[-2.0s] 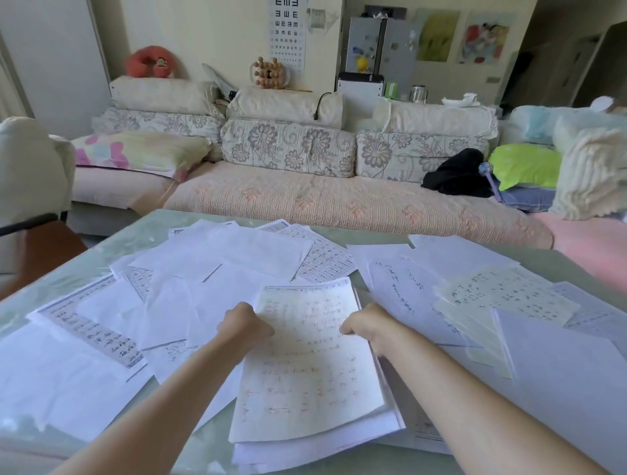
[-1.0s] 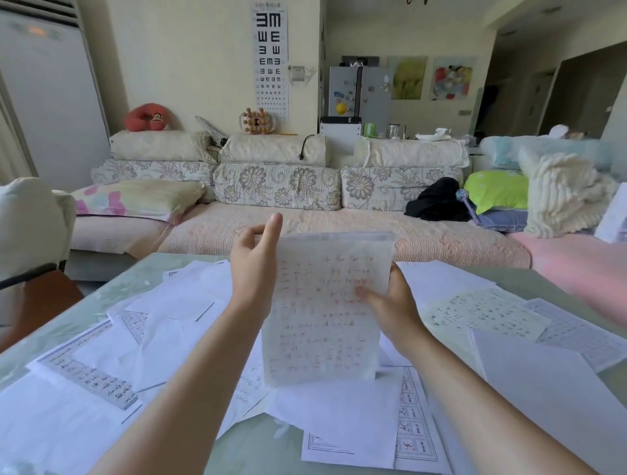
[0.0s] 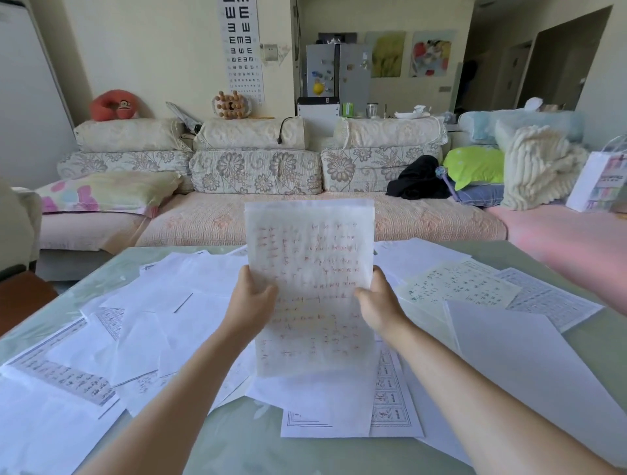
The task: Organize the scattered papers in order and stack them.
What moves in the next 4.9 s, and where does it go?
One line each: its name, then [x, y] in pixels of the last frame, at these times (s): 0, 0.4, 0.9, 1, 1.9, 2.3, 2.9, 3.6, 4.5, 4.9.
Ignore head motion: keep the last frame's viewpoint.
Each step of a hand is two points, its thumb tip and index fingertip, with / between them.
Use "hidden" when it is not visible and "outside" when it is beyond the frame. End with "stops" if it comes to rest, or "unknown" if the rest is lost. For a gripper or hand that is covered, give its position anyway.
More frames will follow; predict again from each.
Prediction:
paper stack with red handwriting: [312, 287] [415, 310] [522, 372] [519, 375] [522, 352] stops
papers with two columns of green writing: [367, 297] [367, 297] [367, 297] [367, 297] [367, 297] [360, 295] [329, 336] [367, 351] [357, 369] [363, 366]
left hand: [271, 287]/[266, 275] [375, 292]/[385, 289] [478, 343]/[464, 338] [474, 346]/[458, 336] [358, 322]/[344, 312] [360, 316]/[355, 315] [289, 345]/[293, 338] [300, 340]/[291, 327] [326, 348]/[314, 307] [318, 348]/[292, 306]
right hand: [359, 292]/[354, 276] [471, 302]/[462, 286] [583, 358]/[579, 351] [582, 361]/[586, 355] [378, 335]/[384, 310] [382, 333]/[385, 337] [347, 349]/[336, 337] [402, 336]/[417, 322] [349, 312]/[346, 291] [307, 305]/[315, 306]

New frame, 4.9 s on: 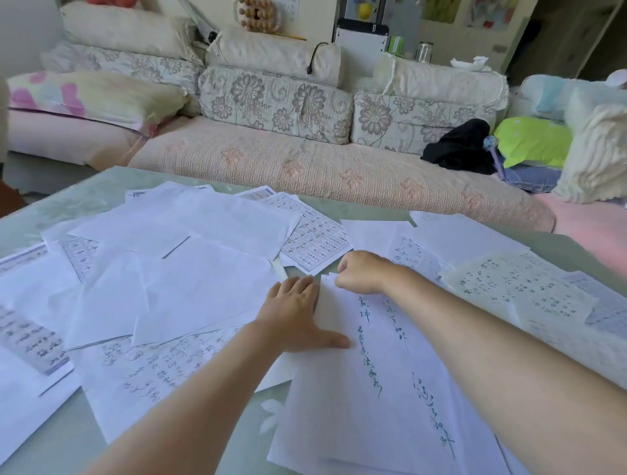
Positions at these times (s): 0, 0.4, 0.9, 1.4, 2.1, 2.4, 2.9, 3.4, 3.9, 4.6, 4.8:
papers with two columns of green writing: [394, 364] [394, 359] [377, 352] [340, 366] [343, 357] [347, 351] [350, 331] [343, 323] [344, 315] [319, 375] [314, 361]
left hand: [350, 340]/[317, 276] [353, 337]/[317, 279] [332, 293]/[331, 291] [315, 322]/[300, 265] outside/[379, 389] outside/[385, 406] [366, 381]/[372, 379] [400, 428]/[391, 372] [365, 351]/[392, 314] [283, 319]/[244, 276] [271, 303]/[235, 296]
right hand: [339, 280]/[348, 282] [343, 289]/[340, 281] [376, 269]/[364, 233] [402, 346]/[404, 303] outside/[396, 384] [424, 459]/[400, 401] [461, 337]/[455, 343] [433, 426]/[417, 351] [462, 314]/[450, 321] [397, 377]/[381, 350] [391, 353]/[377, 330]

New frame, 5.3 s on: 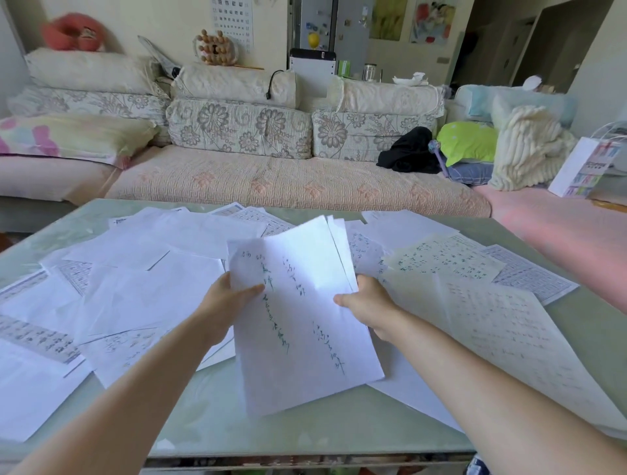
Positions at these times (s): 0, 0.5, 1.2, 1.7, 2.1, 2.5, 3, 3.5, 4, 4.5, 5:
papers with two columns of green writing: [299, 313] [312, 254] [346, 250] [490, 320] [508, 350] [494, 338] stops
bunch of blank white sheets: [162, 279] [162, 279] [162, 279] [162, 279] [162, 279] [162, 279] [162, 279] [182, 289] [201, 293] [201, 287] [195, 283]
left hand: [267, 288]/[259, 280] [286, 226]/[265, 213] [302, 247]/[304, 234] [442, 290]/[442, 290] [465, 322]/[446, 310] [428, 292]/[414, 272] [243, 292]/[229, 264] [194, 311]/[177, 285] [159, 275]/[142, 255] [142, 273]/[142, 271] [131, 271]/[141, 269]
right hand: [337, 298]/[334, 289] [359, 241]/[362, 224] [396, 259]/[394, 244] [531, 303]/[539, 290] [554, 337]/[563, 334] [473, 295]/[470, 279] [268, 302]/[267, 285] [215, 266]/[227, 255] [217, 255]/[223, 239] [239, 242]/[244, 246] [222, 250]/[222, 253]

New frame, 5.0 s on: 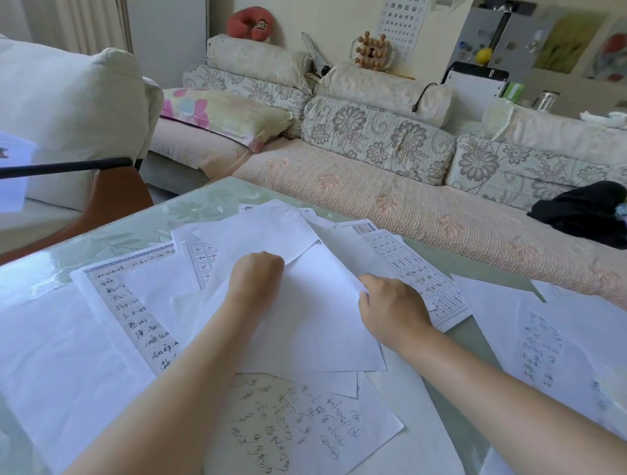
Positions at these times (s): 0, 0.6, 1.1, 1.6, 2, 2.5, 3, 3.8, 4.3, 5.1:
bunch of blank white sheets: [312, 309] [338, 304] [348, 303] [359, 314] [333, 311] [319, 334] [344, 337] [317, 336] [332, 330] [338, 370]
left hand: [255, 276]/[264, 275] [326, 236]/[319, 248] [440, 362]/[423, 362] [354, 342]/[337, 301] [270, 308]/[250, 294] [269, 308]/[257, 308] [284, 293]/[277, 298] [265, 299]/[260, 283] [263, 293]/[270, 278] [248, 303]/[242, 297]
right hand: [370, 290]/[370, 294] [340, 300]/[348, 340] [436, 369]/[424, 359] [419, 330]/[432, 325] [404, 318]/[400, 310] [368, 317]/[371, 309] [383, 326]/[392, 311] [346, 306]/[342, 287] [380, 315]/[375, 300] [409, 344]/[402, 330]

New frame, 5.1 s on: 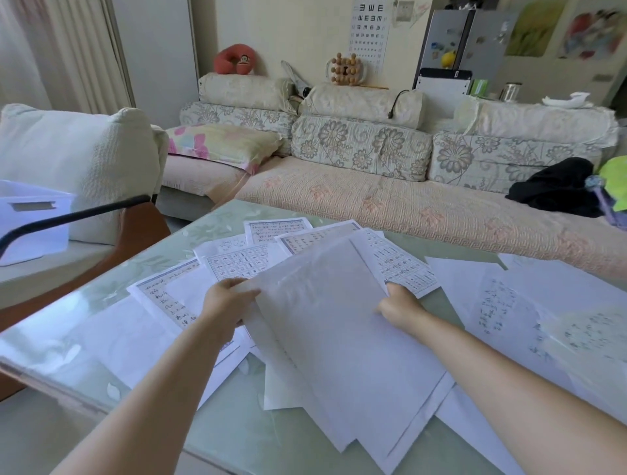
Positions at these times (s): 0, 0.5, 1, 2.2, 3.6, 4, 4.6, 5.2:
bunch of blank white sheets: [338, 343] [328, 333] [374, 282] [425, 275] outside outside stops
left hand: [259, 290]/[255, 286] [274, 292]/[279, 273] [325, 222]/[323, 212] [377, 274]/[383, 257] outside outside [494, 325]/[465, 316] [468, 332]/[473, 334]
right hand: [382, 308]/[376, 299] [358, 304]/[368, 279] [421, 269]/[417, 256] [470, 308]/[465, 285] outside outside [534, 372]/[540, 351] [559, 339]/[563, 349]

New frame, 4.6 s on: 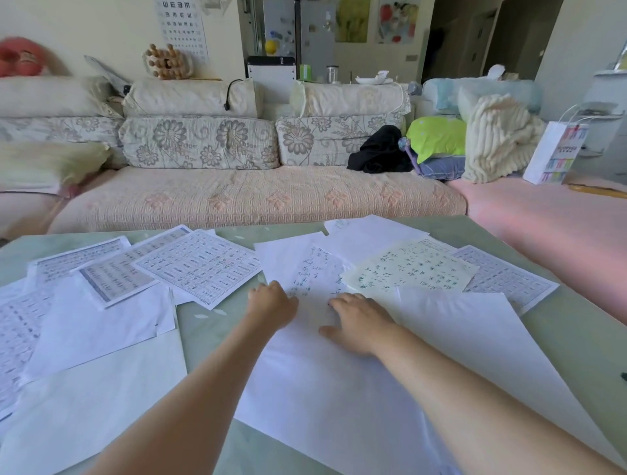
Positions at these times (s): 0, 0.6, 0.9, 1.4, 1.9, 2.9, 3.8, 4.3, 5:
sheet with scattered green handwriting: [315, 277] [304, 285] [288, 304] [244, 307] [276, 332] [268, 340] stops
printed character practice sheet: [201, 265] [201, 265] [201, 265] [201, 265] [201, 265] [201, 265] [193, 260] [136, 259] [104, 303]
bordered practice sheet with reddish characters: [127, 268] [127, 268] [127, 268] [127, 268] [127, 268] [127, 268] [120, 272] [93, 292] [104, 319]
single blank white sheet: [103, 323] [103, 323] [103, 323] [103, 323] [103, 323] [95, 319] [155, 327] [124, 335] [124, 335]
left hand: [291, 294]/[273, 293] [269, 309]/[271, 310] [233, 323]/[249, 335] [181, 332]/[193, 320] [179, 323]/[183, 317] [128, 317]/[136, 322] [110, 301]/[118, 303] [103, 301]/[116, 299] [61, 343]/[95, 331]
right hand: [320, 326]/[332, 303] [328, 290]/[328, 299] [259, 345]/[247, 348] [286, 306]/[311, 283] [298, 310]/[307, 292] [162, 271]/[158, 294] [156, 279]/[181, 266] [151, 265]/[146, 270] [152, 281]/[162, 255]

